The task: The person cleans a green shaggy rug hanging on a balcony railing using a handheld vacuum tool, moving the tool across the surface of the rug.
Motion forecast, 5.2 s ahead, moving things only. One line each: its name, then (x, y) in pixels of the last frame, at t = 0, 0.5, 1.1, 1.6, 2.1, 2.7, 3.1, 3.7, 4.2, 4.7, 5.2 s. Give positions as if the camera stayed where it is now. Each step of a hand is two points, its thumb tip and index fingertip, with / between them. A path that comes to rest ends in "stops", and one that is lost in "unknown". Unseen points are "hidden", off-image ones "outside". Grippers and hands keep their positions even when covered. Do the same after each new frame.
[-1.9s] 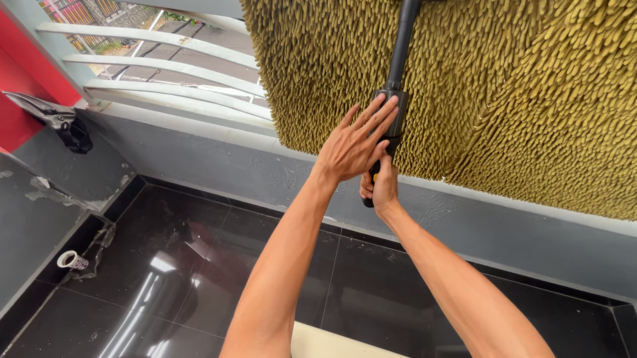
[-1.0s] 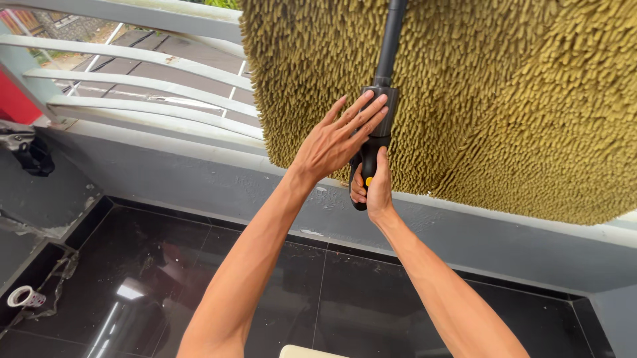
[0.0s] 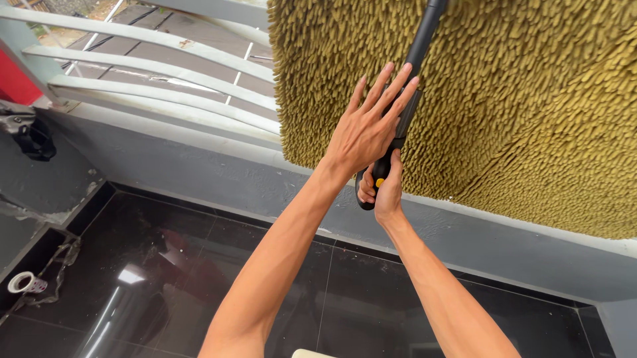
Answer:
black handheld vacuum cleaner: (407, 97) (388, 134) (373, 94) (359, 135) (361, 82) (343, 121) (331, 84) (328, 114) (317, 88) (321, 123) (314, 88)
left hand: (392, 116)/(414, 78) (375, 159)/(392, 122) (360, 123)/(378, 79) (357, 161)/(362, 125) (366, 113)/(364, 70) (417, 223)/(463, 199) (369, 318)/(415, 301) (347, 148)/(348, 101) (341, 127)/(334, 80) (335, 161)/(331, 119) (335, 127)/(327, 81)
right hand: (397, 151)/(374, 183) (387, 181)/(369, 212) (374, 150)/(357, 185) (360, 182)/(344, 213) (358, 137)/(339, 173) (346, 170)/(330, 198) (337, 139)/(322, 176) (333, 168)/(318, 199) (328, 144)/(311, 179) (327, 170)/(315, 203) (323, 146)/(308, 179)

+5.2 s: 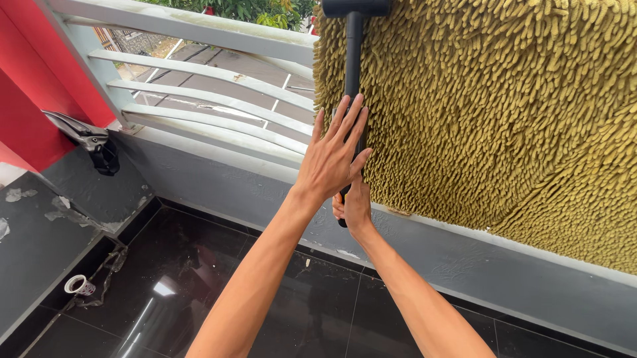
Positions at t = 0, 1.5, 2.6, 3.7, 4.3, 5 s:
black handheld vacuum cleaner: (351, 113) (389, 143) (413, 149) (438, 119) (444, 160) (471, 140)
left hand: (370, 150)/(364, 108) (401, 180)/(400, 141) (432, 197)/(430, 154) (445, 157)/(454, 116) (441, 194)/(457, 158) (467, 176)/(484, 138)
right hand: (357, 168)/(341, 199) (390, 193)/(372, 220) (412, 200)/(384, 203) (431, 176)/(408, 207) (441, 209)/(421, 240) (467, 195)/(448, 229)

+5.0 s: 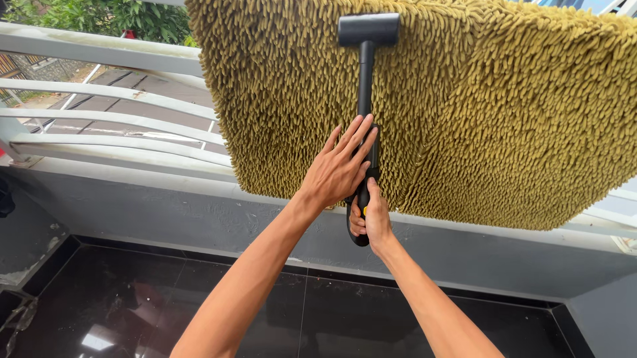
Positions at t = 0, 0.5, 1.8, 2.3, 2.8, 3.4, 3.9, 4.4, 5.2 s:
black handheld vacuum cleaner: (364, 131) (380, 129) (401, 123) (409, 161) (429, 130) (439, 164) (451, 147) (452, 173) (456, 173)
left hand: (367, 163)/(373, 128) (390, 164)/(393, 127) (407, 155)/(414, 121) (408, 194)/(421, 159) (437, 166)/(443, 129) (444, 204)/(451, 165) (458, 188)/(463, 151) (448, 214)/(465, 181) (460, 216)/(467, 178)
right hand: (371, 180)/(361, 213) (388, 181)/(373, 217) (406, 175)/(394, 209) (411, 209)/(396, 239) (433, 182)/(417, 216) (433, 214)/(415, 242) (456, 194)/(437, 229) (456, 220)/(442, 254) (462, 217)/(450, 251)

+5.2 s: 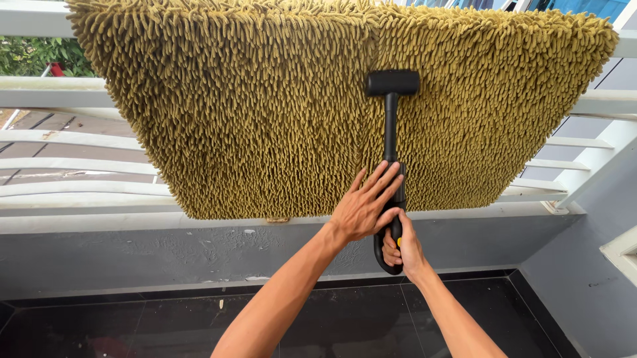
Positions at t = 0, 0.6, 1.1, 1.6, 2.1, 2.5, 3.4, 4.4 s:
black handheld vacuum cleaner: (390, 170) (419, 144) (425, 179) (435, 146) (428, 184) (458, 144) (464, 179) (473, 176)
left hand: (400, 210)/(401, 174) (431, 184)/(431, 147) (432, 218)/(436, 184) (446, 187)/(447, 150) (437, 222)/(438, 187) (468, 188)/(470, 151) (470, 218)/(478, 184) (479, 215)/(487, 182)
right hand: (403, 210)/(398, 245) (430, 190)/(420, 226) (437, 221)/(430, 256) (448, 191)/(438, 229) (441, 224)/(436, 258) (470, 192)/(461, 231) (476, 223)/(470, 258) (483, 218)/(474, 250)

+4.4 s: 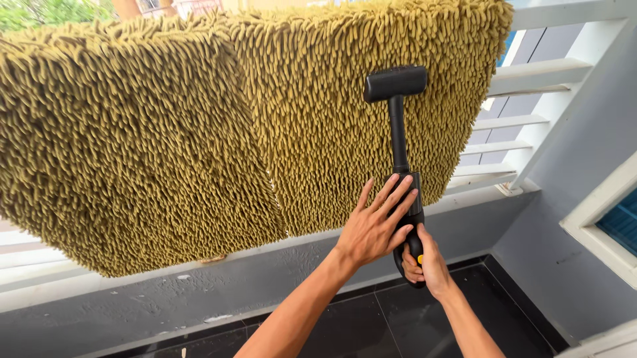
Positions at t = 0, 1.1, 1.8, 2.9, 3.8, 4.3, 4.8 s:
black handheld vacuum cleaner: (403, 181) (431, 169) (432, 179) (450, 187) (461, 187) (465, 140) (414, 188)
left hand: (413, 226)/(415, 188) (405, 210)/(449, 179) (404, 214)/(447, 185) (422, 226)/(464, 196) (440, 221)/(476, 194) (448, 186)/(482, 153) (393, 230)/(426, 196)
right hand: (423, 225)/(419, 262) (459, 213)/(454, 252) (456, 218)/(451, 255) (472, 227)/(466, 263) (483, 225)/(474, 260) (490, 191)/(475, 231) (440, 228)/(435, 266)

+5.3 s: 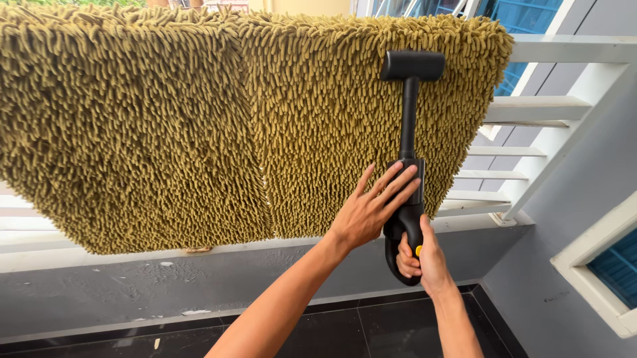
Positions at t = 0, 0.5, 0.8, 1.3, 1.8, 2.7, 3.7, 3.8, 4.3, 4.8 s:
black handheld vacuum cleaner: (407, 168) (382, 194) (381, 189) (367, 185) (368, 196) (355, 213) (337, 198) (338, 210) (349, 193) (338, 177)
left hand: (378, 208)/(416, 178) (359, 235)/(391, 203) (381, 236)/(392, 196) (382, 229)/(383, 190) (384, 245)/(382, 201) (370, 258)/(369, 217) (353, 241)/(351, 201) (352, 251)/(352, 214) (363, 241)/(364, 200) (354, 222)/(351, 181)
right hand: (426, 216)/(412, 253) (402, 236)/(392, 271) (402, 235)/(390, 272) (388, 228)/(376, 265) (384, 241)/(369, 274) (370, 256)/(358, 289) (356, 239)/(346, 275) (357, 251)/(347, 284) (366, 239)/(352, 273) (356, 221)/(345, 255)

